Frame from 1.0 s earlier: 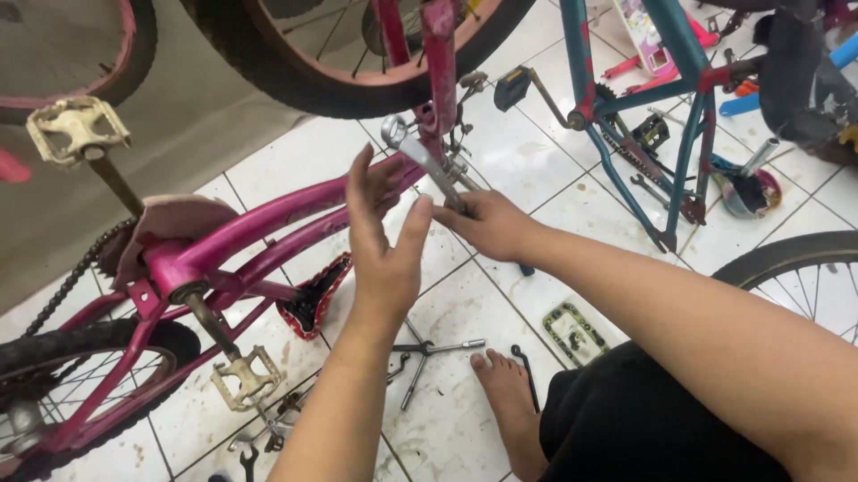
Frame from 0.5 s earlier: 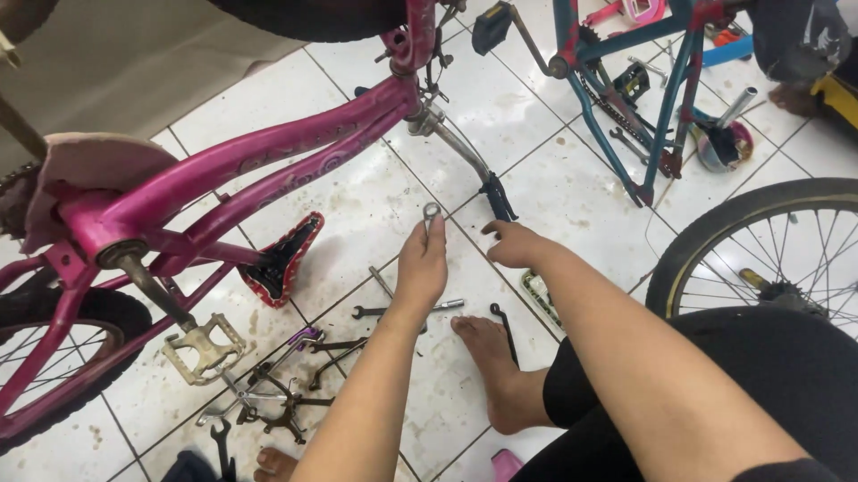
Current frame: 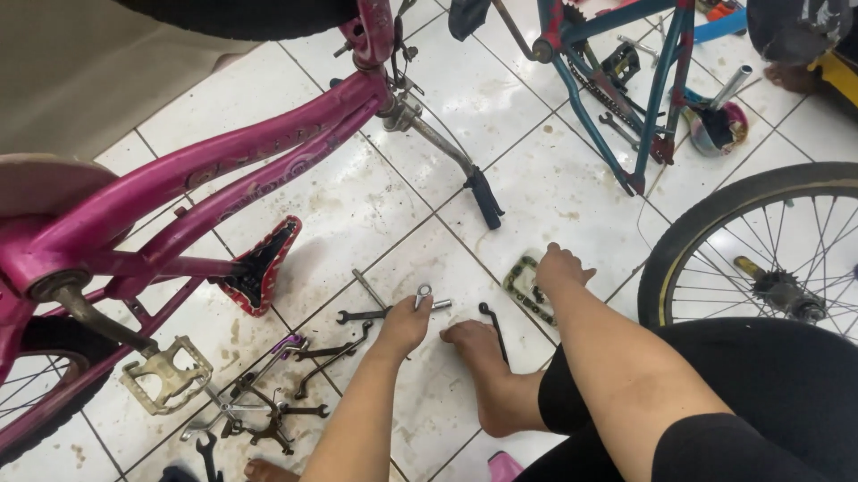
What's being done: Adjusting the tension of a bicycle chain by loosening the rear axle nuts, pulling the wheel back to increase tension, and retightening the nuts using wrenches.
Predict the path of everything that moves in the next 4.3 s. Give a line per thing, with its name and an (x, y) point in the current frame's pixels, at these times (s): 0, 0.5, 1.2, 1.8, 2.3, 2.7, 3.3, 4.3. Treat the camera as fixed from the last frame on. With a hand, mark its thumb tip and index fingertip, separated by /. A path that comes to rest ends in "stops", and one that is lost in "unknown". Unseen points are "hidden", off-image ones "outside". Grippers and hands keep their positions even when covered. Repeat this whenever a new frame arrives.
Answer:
silver ring wrench: (417, 308) (385, 325) (355, 352) (341, 362) (348, 342) (331, 276) (403, 284) (439, 290)
clear plastic box of nuts and bolts: (530, 289) (480, 271) (367, 255) (354, 247) (316, 262) (341, 270) stops
left hand: (429, 295)/(423, 304) (393, 312)/(387, 321) (362, 342)/(353, 345) (347, 352)/(343, 356) (331, 293)/(356, 312) (285, 233)/(313, 236) (378, 264)/(377, 267) (386, 292)/(382, 296)
right hand: (543, 263)/(553, 255) (508, 247)/(497, 237) (399, 218)/(399, 213) (380, 221)/(385, 214) (318, 259)/(343, 263) (317, 233)/(325, 267) (386, 271)/(394, 297) (431, 275)/(426, 296)

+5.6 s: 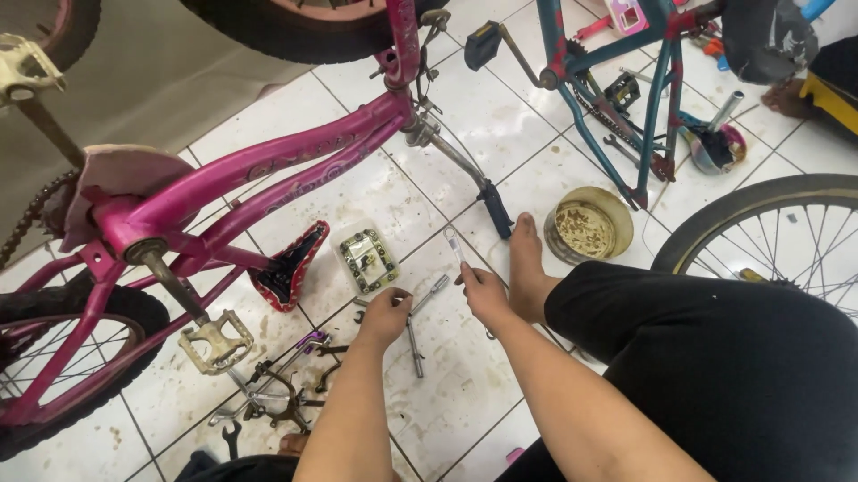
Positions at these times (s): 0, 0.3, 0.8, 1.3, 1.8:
silver ring wrench: (469, 278) (466, 281) (462, 274) (487, 70) outside
left hand: (405, 300)/(403, 295) (407, 301)/(406, 298) (402, 274)/(405, 268) (262, 84)/(161, 30) (329, 176)/(292, 169)
right hand: (467, 266)/(459, 285) (463, 264)/(454, 284) (461, 264)/(454, 285) (485, 64)/(493, 107) outside/(489, 32)

